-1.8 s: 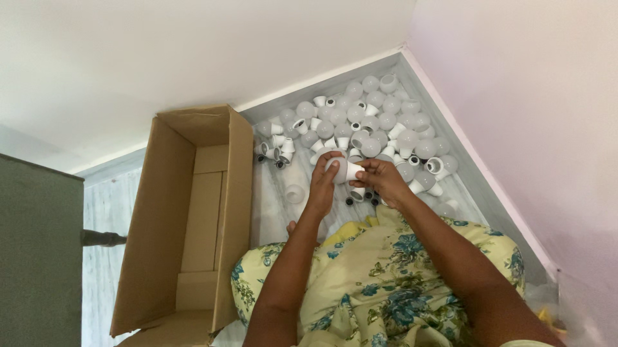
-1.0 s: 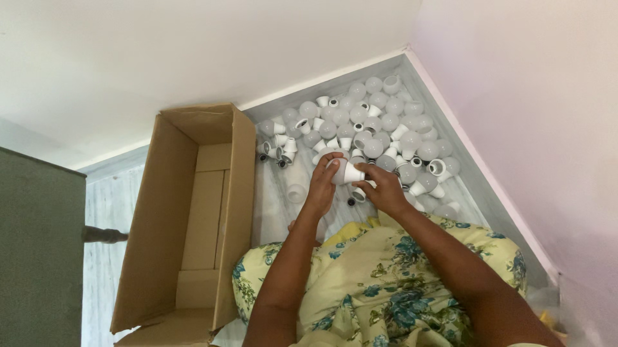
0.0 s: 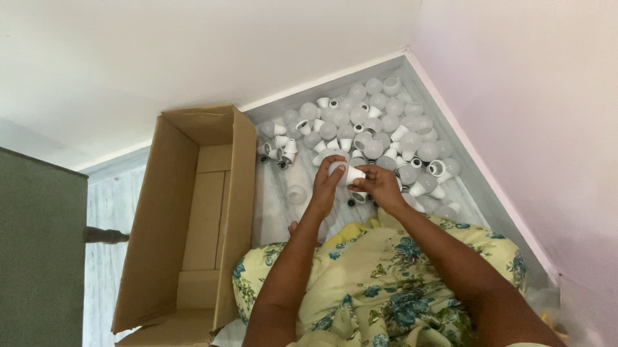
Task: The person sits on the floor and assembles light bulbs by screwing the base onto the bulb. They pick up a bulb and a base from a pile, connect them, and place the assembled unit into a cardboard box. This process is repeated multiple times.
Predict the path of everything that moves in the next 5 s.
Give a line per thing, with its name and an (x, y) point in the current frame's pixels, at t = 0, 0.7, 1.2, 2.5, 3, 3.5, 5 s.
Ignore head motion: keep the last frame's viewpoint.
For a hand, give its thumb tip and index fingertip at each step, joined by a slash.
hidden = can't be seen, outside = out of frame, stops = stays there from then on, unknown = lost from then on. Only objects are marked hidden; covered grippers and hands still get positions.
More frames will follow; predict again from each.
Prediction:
left hand: (342, 167)/(344, 161) (332, 164)/(337, 151) (332, 161)/(341, 155) (337, 165)/(345, 163) (329, 159)/(341, 158) stops
right hand: (357, 179)/(354, 170) (352, 185)/(351, 171) (354, 184)/(353, 159) (347, 190)/(345, 168) (347, 184)/(350, 162) (347, 187)/(347, 167) (352, 180)/(352, 162)

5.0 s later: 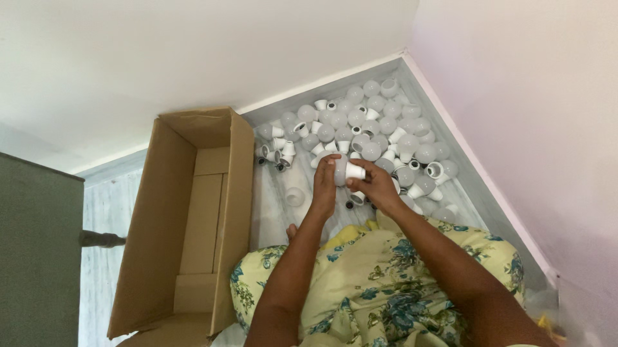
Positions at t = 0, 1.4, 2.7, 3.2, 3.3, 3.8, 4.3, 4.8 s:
white plastic bulb base: (355, 172) (367, 166) (354, 169) (350, 168) (350, 169) (351, 173) (352, 173) (346, 179)
frosted bulb dome: (339, 172) hidden (340, 196) stops
frosted bulb dome: (295, 197) (295, 197) (332, 165) (334, 168) (334, 169) (338, 173) stops
left hand: (331, 161)/(340, 158) (349, 205)/(344, 188) (318, 156)/(324, 152) (332, 159)/(331, 154) (332, 159)/(336, 154) (334, 161)/(341, 159) (333, 159)/(339, 157) (330, 156)/(341, 166)
right hand: (350, 181)/(351, 163) (380, 159)/(370, 156) (357, 173)/(357, 160) (353, 179)/(351, 164) (353, 181)/(350, 166) (351, 183)/(351, 166) (350, 184)/(352, 160) (351, 189)/(344, 171)

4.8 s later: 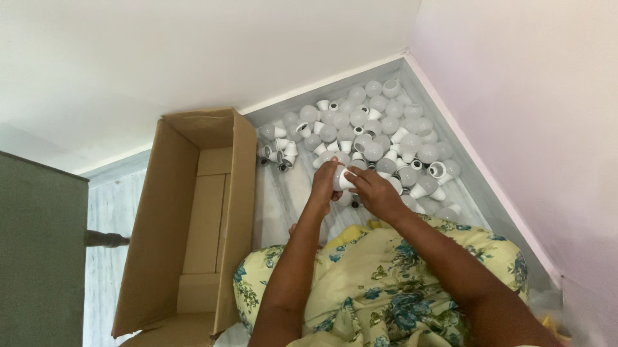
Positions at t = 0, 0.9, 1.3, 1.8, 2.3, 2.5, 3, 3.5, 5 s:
left hand: (331, 158)/(343, 167) (324, 159)/(347, 167) (328, 162)/(350, 165) (325, 165)/(348, 164) (330, 161)/(353, 176) (329, 160)/(351, 171) (334, 161)/(352, 175) (330, 164)/(350, 173) (333, 158)/(349, 163)
right hand: (354, 190)/(346, 172) (349, 186)/(350, 166) (350, 186)/(351, 167) (346, 181)/(349, 161) (349, 187)/(344, 168) (350, 181)/(348, 162) (354, 186)/(347, 167) (348, 184)/(346, 165) (351, 183)/(345, 158)

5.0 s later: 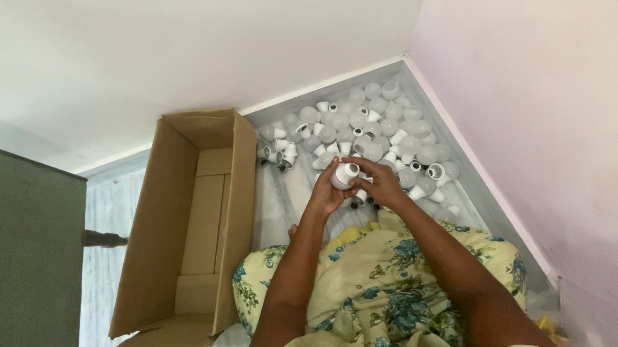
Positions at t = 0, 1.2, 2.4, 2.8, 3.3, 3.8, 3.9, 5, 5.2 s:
right hand: (351, 184)/(346, 159) (350, 183)/(349, 163) (356, 190)/(348, 169) (351, 188)/(349, 168) (351, 181)/(355, 171) (352, 185)/(349, 166) (352, 186)/(349, 167) stops

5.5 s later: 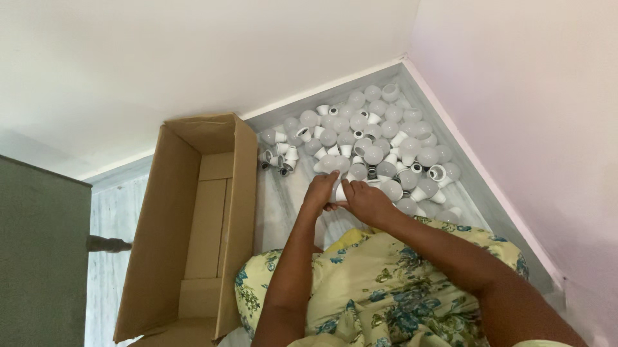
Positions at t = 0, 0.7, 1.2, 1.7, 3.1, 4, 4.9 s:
white plastic bulb base: (342, 192) (349, 182) (354, 182) (344, 188) (368, 169) (373, 173) (355, 210)
frosted bulb dome: (332, 190) (339, 179) (341, 182) (334, 184) (328, 175) (323, 196) (323, 193)
left hand: (337, 170)/(341, 185) (338, 167)/(342, 172) (338, 165)/(345, 172) (324, 161)/(345, 176) (319, 161)/(332, 164) (321, 195)/(316, 186) (322, 189)/(314, 181)
right hand: (339, 206)/(347, 182) (341, 183)/(350, 191) (349, 184)/(351, 175) (349, 199)/(343, 178) (367, 172)/(365, 165) (369, 177)/(374, 167) (361, 199)/(352, 193)

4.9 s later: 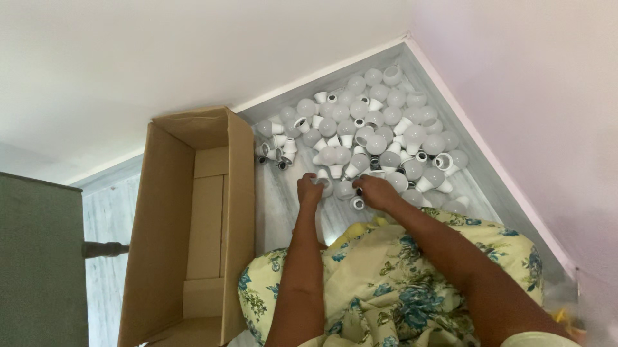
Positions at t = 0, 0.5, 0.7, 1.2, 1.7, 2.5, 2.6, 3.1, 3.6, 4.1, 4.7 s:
white plastic bulb base: (358, 203) (358, 203) (358, 203) (358, 203) (358, 203) (355, 202) (355, 202) (369, 175) (366, 166) (363, 176) (354, 187)
frosted bulb dome: (396, 182) (393, 182) (392, 182) (389, 160) (368, 171) (309, 154) (313, 154) (334, 165) (351, 172) (349, 178) (343, 188)
left hand: (322, 183)/(314, 174) (321, 179)/(313, 171) (322, 177)/(314, 168) (343, 170)/(335, 154) (378, 186)/(366, 152) (326, 157)/(298, 139) (332, 162)/(305, 140) (346, 174)/(329, 139) (355, 169)/(353, 153) (343, 160)/(353, 167) (342, 162)/(350, 183)
right hand: (364, 193)/(355, 186) (389, 184)/(388, 163) (383, 198)/(388, 172) (387, 156)/(385, 145) (383, 153)/(360, 162) (359, 214)/(353, 207) (364, 217)/(355, 208) (372, 180)/(367, 168) (369, 176)/(367, 160) (361, 190)/(358, 166) (357, 196)/(350, 177)

